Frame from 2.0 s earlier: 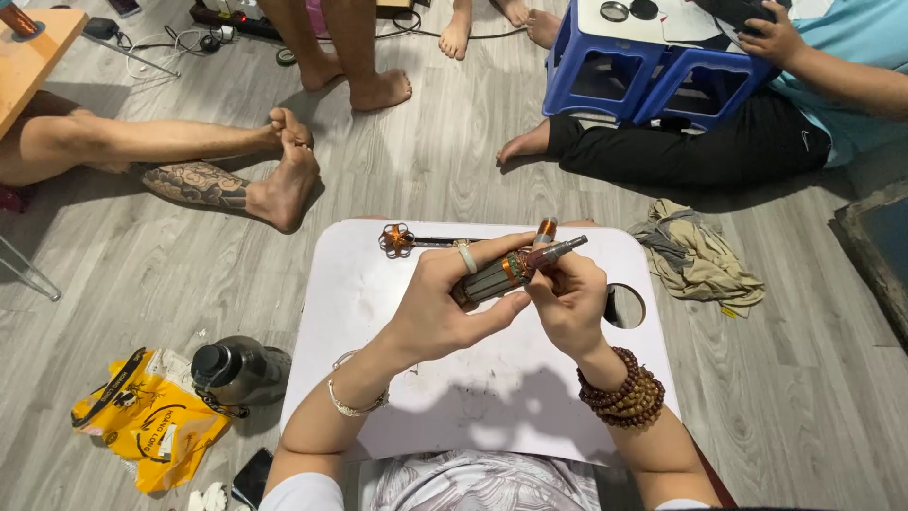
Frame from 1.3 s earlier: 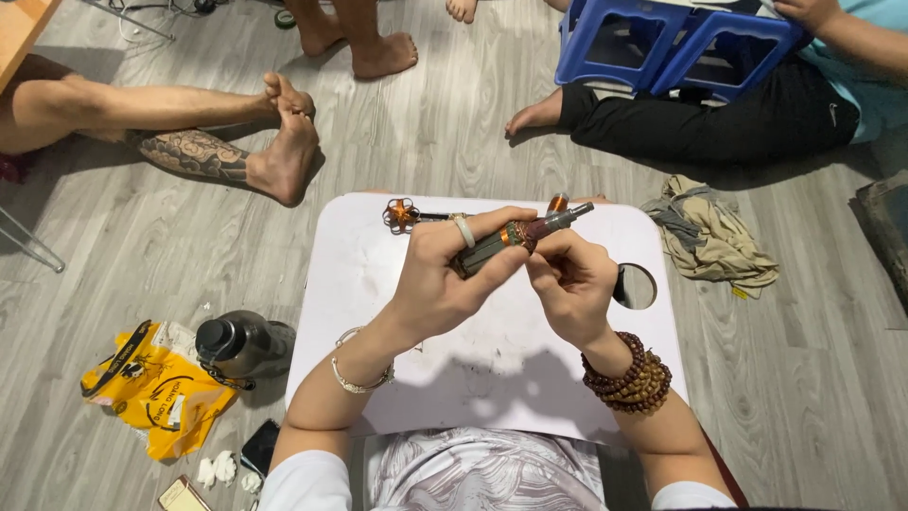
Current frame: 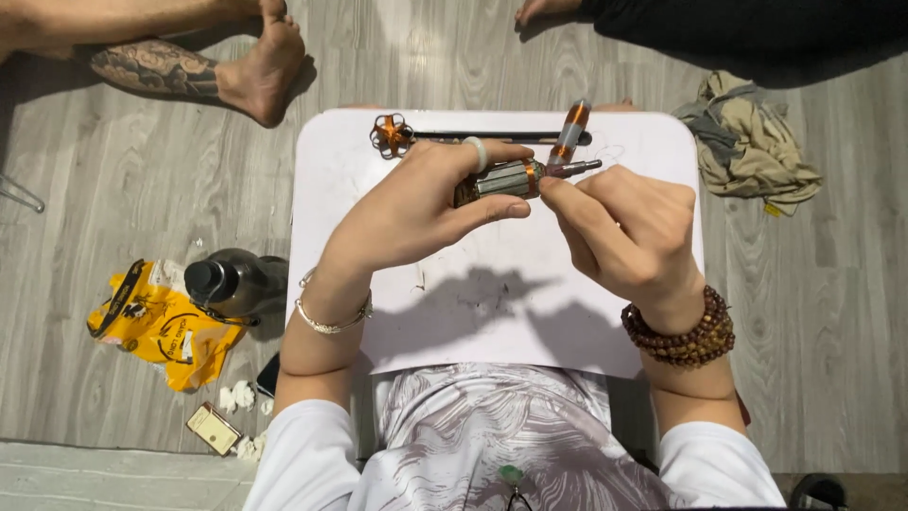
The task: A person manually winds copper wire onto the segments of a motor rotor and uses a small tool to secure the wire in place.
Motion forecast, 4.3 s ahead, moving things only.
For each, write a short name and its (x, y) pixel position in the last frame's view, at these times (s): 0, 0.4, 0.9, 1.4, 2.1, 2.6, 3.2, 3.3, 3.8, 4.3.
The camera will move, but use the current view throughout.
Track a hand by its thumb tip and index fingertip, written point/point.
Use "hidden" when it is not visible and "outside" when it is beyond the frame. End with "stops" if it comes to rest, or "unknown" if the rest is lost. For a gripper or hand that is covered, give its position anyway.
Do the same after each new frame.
motor rotor with steel shaft: (516, 177) (512, 207) (529, 245) (536, 261) (535, 259) (532, 264) (522, 283) (522, 283) (497, 273) (476, 260)
thin copper wire strand: hidden (539, 191) (547, 206) (541, 215) (521, 207) (522, 203) (520, 197) (520, 195) (510, 181) (502, 178)
left hand: (515, 209)/(525, 158) (524, 234)/(532, 186) (527, 270)/(526, 222) (532, 285)/(545, 232) (531, 278)/(541, 228) (527, 285)/(540, 235) (526, 302)/(534, 261) (527, 302)/(532, 259) (511, 292)/(511, 244) (499, 277)/(488, 227)
right hand: (570, 174)/(545, 185) (560, 172)/(544, 190) (560, 192)/(558, 189) (550, 216)/(553, 212) (526, 204)/(530, 206) (516, 191)/(521, 191) (527, 167)/(523, 171) (528, 162)/(523, 168) (523, 151)/(522, 147) (521, 163)/(522, 160)

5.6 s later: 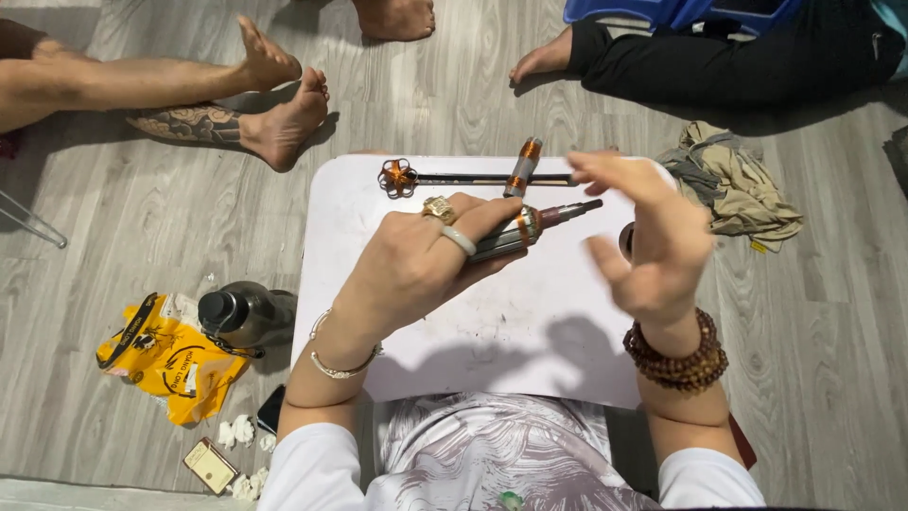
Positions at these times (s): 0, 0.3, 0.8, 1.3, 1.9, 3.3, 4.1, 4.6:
motor rotor with steel shaft: (514, 231) (527, 235) (531, 230) (536, 231) (534, 237) (543, 225) (550, 219) (525, 208)
left hand: (513, 242)/(518, 199) (528, 242)/(536, 199) (530, 231)/(536, 197) (522, 224)/(539, 195) (530, 249)/(538, 207) (518, 226)/(555, 194) (518, 216)/(558, 192) (531, 224)/(537, 174)
right hand: (578, 237)/(584, 163) (533, 240)/(538, 199) (538, 234)/(541, 197) (536, 238)/(546, 200) (537, 242)/(549, 206) (546, 224)/(557, 202) (550, 218)/(569, 215) (664, 216)/(656, 107)

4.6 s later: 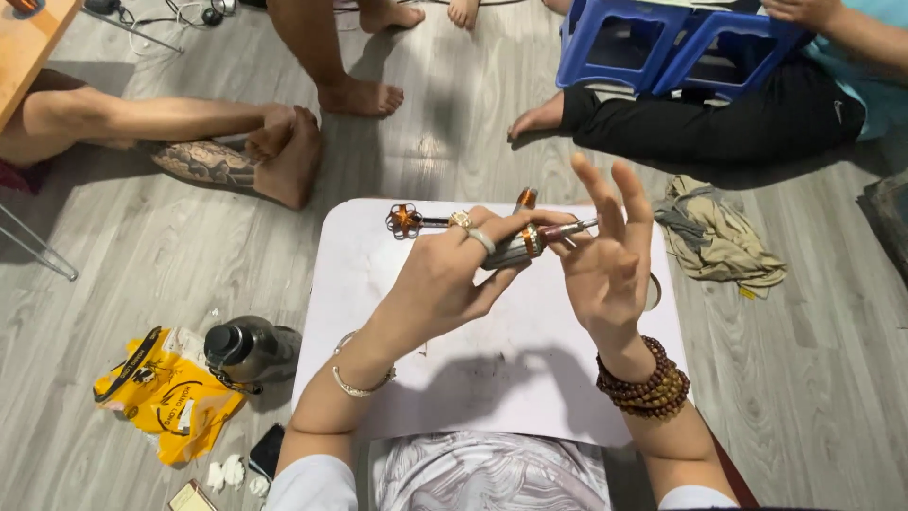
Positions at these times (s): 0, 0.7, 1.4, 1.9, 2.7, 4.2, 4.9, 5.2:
motor rotor with steel shaft: (521, 246) (505, 253) (504, 240) (495, 235) (530, 293) (519, 297) stops
left hand: (525, 260)/(531, 217) (515, 272)/(526, 238) (514, 248)/(531, 212) (506, 245)/(523, 213) (539, 309)/(527, 269) (534, 324)/(527, 276) stops
right hand: (635, 254)/(625, 168) (537, 263)/(529, 248) (534, 254)/(529, 255) (531, 247)/(520, 250) (544, 249)/(537, 254) outside outside outside

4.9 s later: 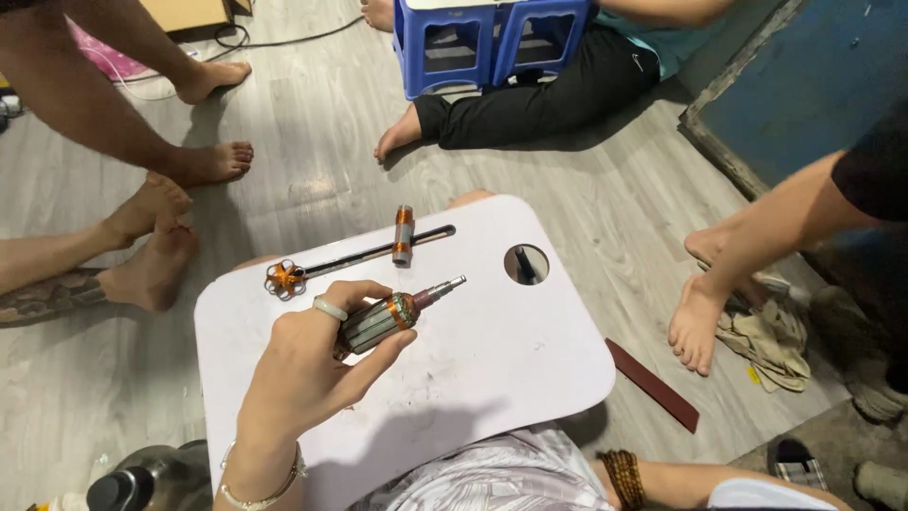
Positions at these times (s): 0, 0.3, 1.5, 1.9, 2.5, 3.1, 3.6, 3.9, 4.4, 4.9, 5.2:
motor rotor with steel shaft: (386, 319) (388, 317) (382, 318) (381, 319) (384, 318) (369, 314) (368, 313) (374, 308) (369, 296) (339, 272) (335, 265)
gray tube spool of copper wire: (403, 236) (403, 236) (403, 236) (403, 236) (403, 236) (377, 238) (400, 263) (398, 268) (393, 281) (382, 305) (382, 305)
white lap table: (404, 345) (404, 345) (404, 345) (404, 345) (404, 345) (404, 345) (406, 343) (406, 360) (401, 370) stops
left hand: (407, 340)/(384, 296) (410, 335)/(387, 294) (404, 334)/(382, 294) (403, 334)/(381, 293) (405, 338)/(383, 295) (389, 334)/(364, 289) (389, 331)/(364, 286) (396, 328)/(368, 282) (393, 312)/(358, 273) (360, 284)/(340, 241) (357, 276)/(336, 243)
right hand: (600, 507)/(602, 509) (593, 500)/(596, 503) (578, 495)/(581, 497) (577, 488)/(581, 490) (522, 364)/(515, 369) (387, 239)/(378, 213) (394, 230)/(386, 228) (390, 243)/(384, 240) (418, 278)/(390, 270) (395, 288)/(381, 278) (405, 301)/(390, 294)

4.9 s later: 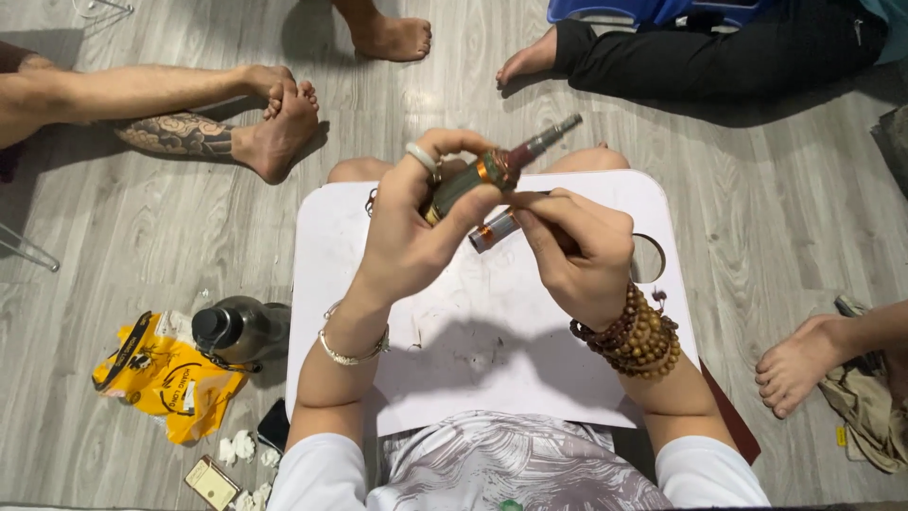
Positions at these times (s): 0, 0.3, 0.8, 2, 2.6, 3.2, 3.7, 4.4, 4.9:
motor rotor with steel shaft: (480, 180) (475, 174) (512, 226) (534, 293) (532, 283) (509, 261) (493, 254) (508, 228) (519, 229)
thin copper wire strand: hidden (508, 208) (536, 233) (545, 258) (525, 243) (509, 224) (511, 210) hidden hidden
left hand: (495, 198)/(490, 150) (493, 190)/(482, 152) (527, 252)/(523, 218) (538, 312)/(525, 272) (540, 297)/(541, 253) (521, 279)/(513, 231) (515, 277)/(498, 225) (529, 274)/(506, 204) (530, 241)/(529, 209)
right hand: (519, 217)/(510, 202) (524, 233)/(516, 220) (552, 224)/(542, 223) (548, 254)/(553, 246) (536, 238)/(532, 235) (514, 224)/(517, 224) (517, 201)/(517, 201) (558, 247)/(575, 183) (531, 246)/(535, 205)

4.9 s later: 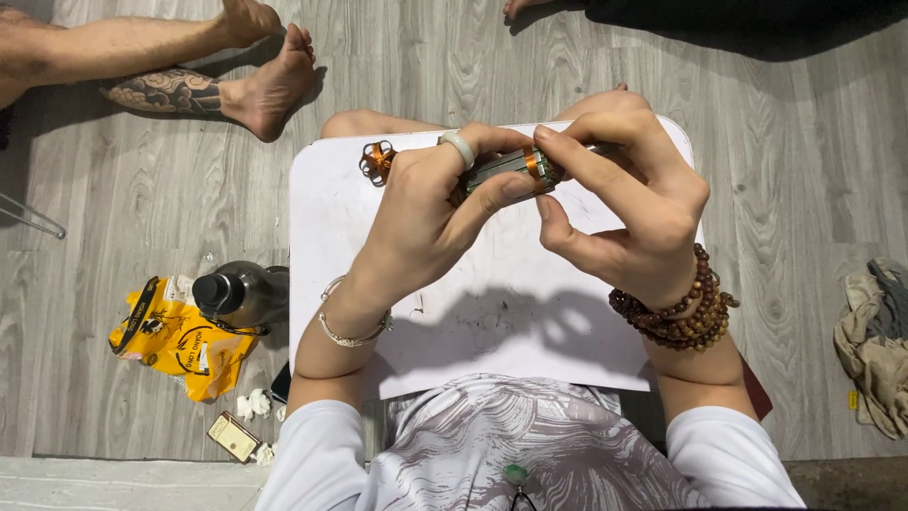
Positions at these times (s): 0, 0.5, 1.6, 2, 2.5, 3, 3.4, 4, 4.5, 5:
motor rotor with steel shaft: (516, 170) (522, 170) (526, 155) (532, 165) (538, 168) (541, 162) (513, 124) (477, 118) (456, 103) (445, 106)
thin copper wire strand: hidden hidden hidden (548, 126) (554, 131) (556, 124) (532, 147) (527, 133) (519, 127) (509, 136)
left hand: (529, 184)/(528, 145) (532, 180)/(535, 141) (513, 151)/(542, 142) (515, 154)/(548, 166) (525, 158)/(556, 169) (532, 163)/(559, 142) (502, 126)/(527, 113) (438, 115)/(503, 67) (445, 115)/(469, 47) (454, 126)/(467, 61)
right hand: (533, 189)/(534, 139) (532, 186)/(537, 138) (552, 187)/(675, 79) (545, 180)/(562, 134) (550, 183)/(566, 143) (537, 186)/(564, 136) (547, 136)/(645, 53) (550, 142)/(536, 150) (546, 165)/(541, 152) (545, 184)/(544, 172)

